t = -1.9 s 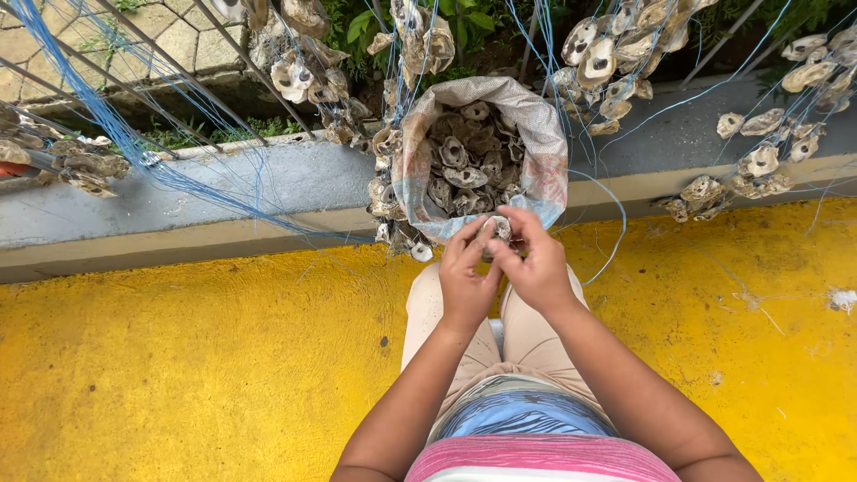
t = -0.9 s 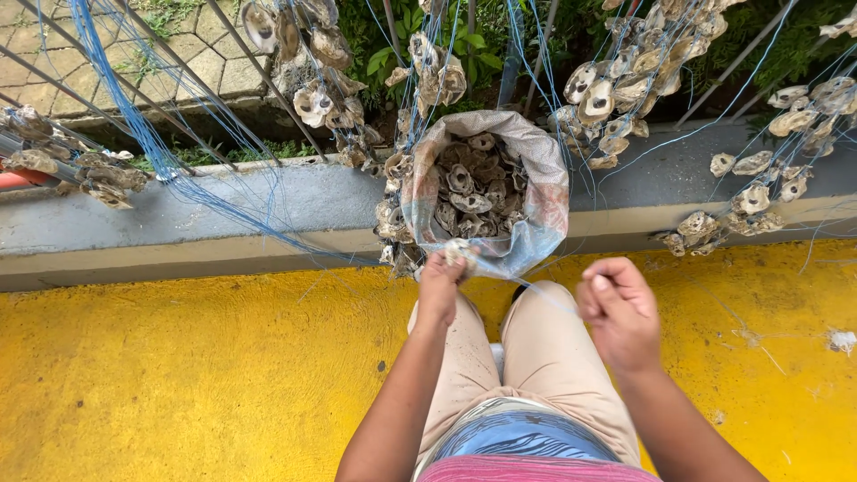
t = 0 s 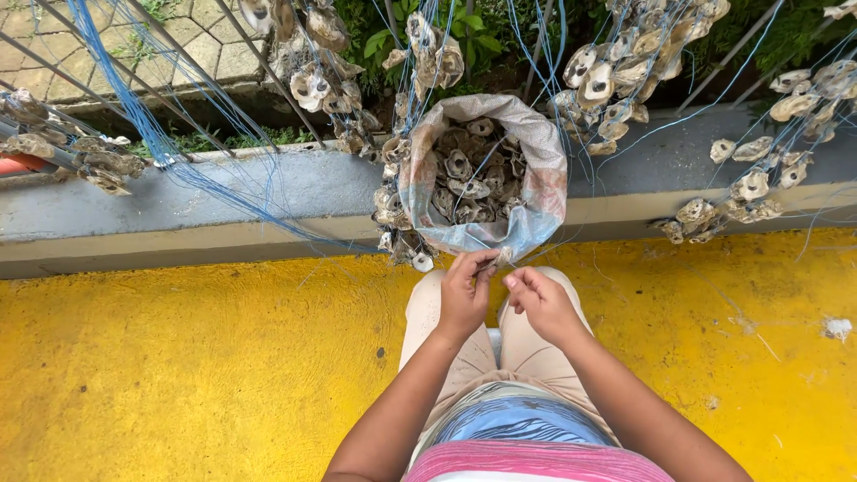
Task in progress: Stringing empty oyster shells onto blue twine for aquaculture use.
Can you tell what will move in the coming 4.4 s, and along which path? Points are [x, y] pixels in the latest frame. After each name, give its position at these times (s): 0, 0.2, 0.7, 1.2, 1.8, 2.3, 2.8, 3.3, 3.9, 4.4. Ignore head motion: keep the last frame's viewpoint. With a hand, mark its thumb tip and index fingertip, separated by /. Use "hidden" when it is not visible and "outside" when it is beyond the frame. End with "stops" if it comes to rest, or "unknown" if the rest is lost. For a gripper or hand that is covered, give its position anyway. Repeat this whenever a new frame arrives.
rounded whitish oyster shell: [498, 260] [499, 262] [462, 205] [500, 190] [486, 67] [486, 64] [489, 70] [482, 73] [477, 78] [473, 76]
strand of blue twine: [516, 265] [518, 268] [472, 146] [506, 208] [500, 174] [501, 129] [508, 63] [481, 24] [475, 42] [465, 41]
left hand: [488, 266]/[492, 251] [490, 270]/[495, 255] [463, 215]/[464, 201] [496, 202]/[495, 183] [483, 84]/[482, 51] [483, 79]/[484, 48] [488, 84]/[484, 49] [470, 55]/[484, 63] [464, 60]/[456, 68] [457, 58]/[460, 57]
right hand: [511, 282]/[508, 288] [519, 280]/[537, 283] [527, 376]/[531, 377] [511, 224]/[503, 215] [511, 224]/[506, 219] [494, 135]/[487, 126] [524, 54]/[521, 50] [494, 7]/outside [485, 36]/[500, 25] [479, 49]/[469, 37]

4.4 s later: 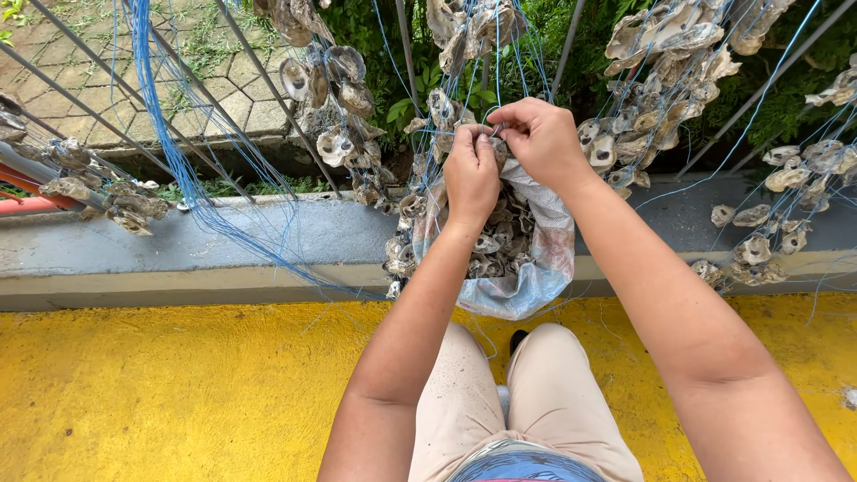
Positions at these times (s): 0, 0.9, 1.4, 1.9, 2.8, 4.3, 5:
rounded whitish oyster shell: [497, 150] [505, 165] [481, 154] [495, 167] [507, 167] [466, 169] [466, 169]
strand of blue twine: [491, 120] [508, 230] [629, 279] [505, 151] [513, 174] [552, 221] [546, 228]
left hand: [484, 134]/[486, 133] [495, 142]/[495, 126] [469, 132]/[470, 119] [485, 141]/[485, 128] [497, 138]/[492, 119] [483, 165]/[482, 151] [509, 239]/[508, 235]
right hand: [504, 128]/[495, 117] [518, 329]/[518, 322] [635, 377]/[594, 360] [508, 169]/[514, 139] [523, 190]/[524, 188] [557, 273]/[548, 277] [560, 286]/[551, 293]

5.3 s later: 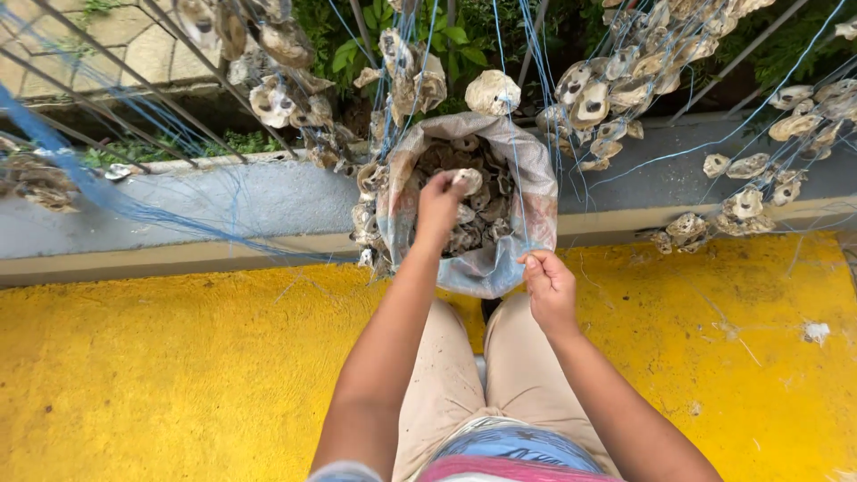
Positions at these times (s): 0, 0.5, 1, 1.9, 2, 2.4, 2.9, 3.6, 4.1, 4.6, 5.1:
small white oyster shell: [467, 181] [438, 283] [423, 265] [420, 303] [425, 300] [429, 295] [422, 301] [425, 305] [418, 305] [440, 307] [452, 272]
strand of blue twine: [520, 194] [492, 278] [615, 233] [473, 235] [476, 237] [470, 238] [472, 246] [474, 245] [474, 247] [478, 282] [459, 234]
left hand: [464, 182]/[464, 176] [426, 279]/[437, 269] [418, 263]/[422, 257] [422, 320]/[411, 281] [426, 319]/[416, 277] [428, 308]/[430, 268] [414, 315]/[419, 268] [414, 319]/[424, 270] [405, 318]/[419, 268] [427, 319]/[441, 273] [452, 283]/[449, 252]
right hand: [528, 261]/[519, 267] [547, 261]/[539, 255] outside [520, 250]/[516, 244] [517, 256]/[512, 250] [496, 265]/[490, 262] [500, 268]/[494, 264] [500, 268]/[494, 265] [504, 269]/[498, 267] [491, 274]/[483, 275] [473, 294]/[466, 253]

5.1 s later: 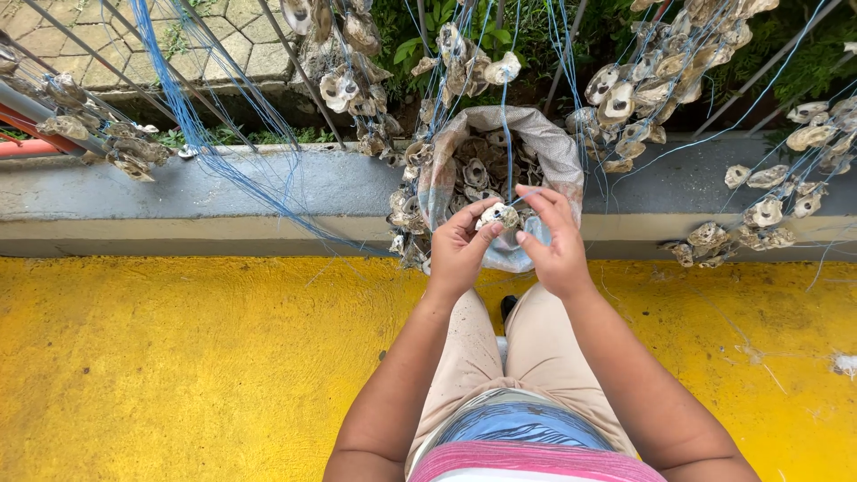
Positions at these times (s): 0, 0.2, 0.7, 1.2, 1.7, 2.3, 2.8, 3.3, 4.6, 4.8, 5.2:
small white oyster shell: [499, 217] [499, 210] [471, 190] [502, 200] [492, 210] [494, 192] [503, 198] [506, 195] [500, 184] stops
strand of blue twine: [510, 181] [512, 162] [518, 224] [510, 211] [506, 246] [514, 234] [501, 240] [527, 233] [515, 201] [511, 170] [500, 147]
left hand: [499, 226]/[498, 201] [505, 217]/[503, 193] [467, 192]/[464, 174] [504, 206]/[502, 182] [495, 215]/[497, 197] [494, 200]/[496, 180] [502, 201]/[502, 180] [506, 200]/[508, 186] [498, 184]/[499, 171] [504, 182]/[502, 174] [498, 171]/[502, 179]
right hand: [518, 234]/[515, 199] [508, 216]/[500, 205] [558, 238]/[557, 227] [507, 223]/[505, 227] [527, 301]/[515, 281] [586, 198]/[527, 211] [493, 276]/[493, 274] [537, 253]/[506, 225] [525, 205]/[525, 205] [522, 162]/[523, 163] [501, 135]/[502, 127]

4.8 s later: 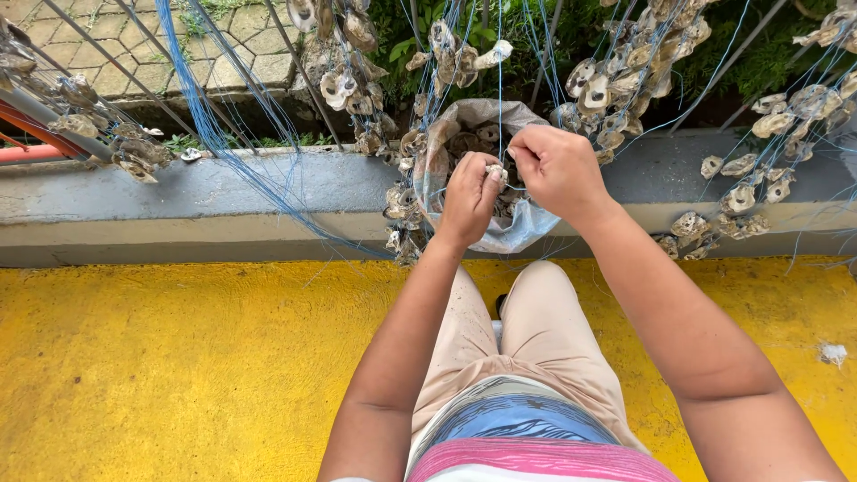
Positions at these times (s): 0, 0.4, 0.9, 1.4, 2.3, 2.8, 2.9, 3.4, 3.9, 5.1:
small white oyster shell: [497, 174] [497, 179] [500, 184] [495, 178] [496, 178] [490, 180] [485, 180] [469, 180] [485, 178] [491, 186]
strand of blue twine: [505, 157] [494, 136] [490, 141] [490, 137] [500, 197] [504, 225] [489, 237] [558, 272] [491, 160] [505, 222]
left hand: [498, 171]/[496, 164] [492, 161]/[496, 170] [491, 163]/[503, 172] [484, 159]/[491, 161] [485, 158]/[489, 160] [477, 162]/[479, 164] [472, 162]/[475, 164] [455, 161]/[459, 156] [476, 167]/[478, 160] [504, 182]/[503, 177]
right hand: [515, 149]/[516, 150] [495, 126]/[495, 118] [494, 145]/[504, 129] [506, 143]/[497, 142] [508, 205]/[506, 202] [518, 262]/[514, 261] [509, 275]/[493, 265] [625, 357]/[607, 349] [511, 162]/[514, 159] [513, 228]/[505, 222]

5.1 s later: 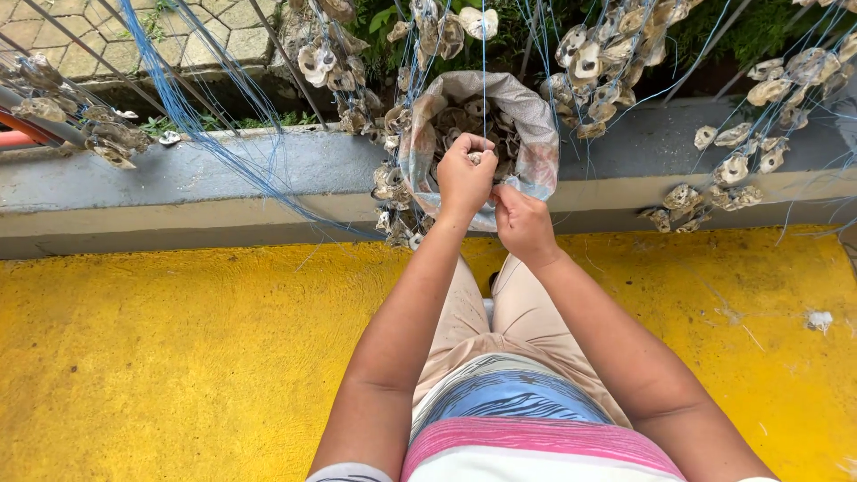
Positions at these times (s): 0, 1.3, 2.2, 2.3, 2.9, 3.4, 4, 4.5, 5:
small white oyster shell: [477, 158] [518, 131] stops
pale pinkish oyster shell: hidden hidden [496, 182] [497, 187] [456, 186] [449, 180] [467, 201] [474, 202] [478, 205]
strand of blue twine: [491, 194] [536, 180] [522, 172] [522, 171] [547, 180] [611, 167] [500, 192] [495, 200] [490, 202]
left hand: [490, 153]/[489, 148] [477, 220]/[488, 214] [496, 181]/[497, 177] [502, 189]/[503, 186] [456, 184]/[453, 181] [448, 180]/[441, 177] [468, 204]/[468, 188] [469, 207]/[473, 194] [478, 208]/[484, 197]
right hand: [500, 200]/[492, 195] [541, 206]/[536, 206] [533, 200]/[529, 196] [528, 203]/[524, 200] [646, 183]/[619, 177] [808, 132]/[799, 151] [514, 193]/[511, 187] [501, 197]/[497, 191] [493, 199]/[489, 195]

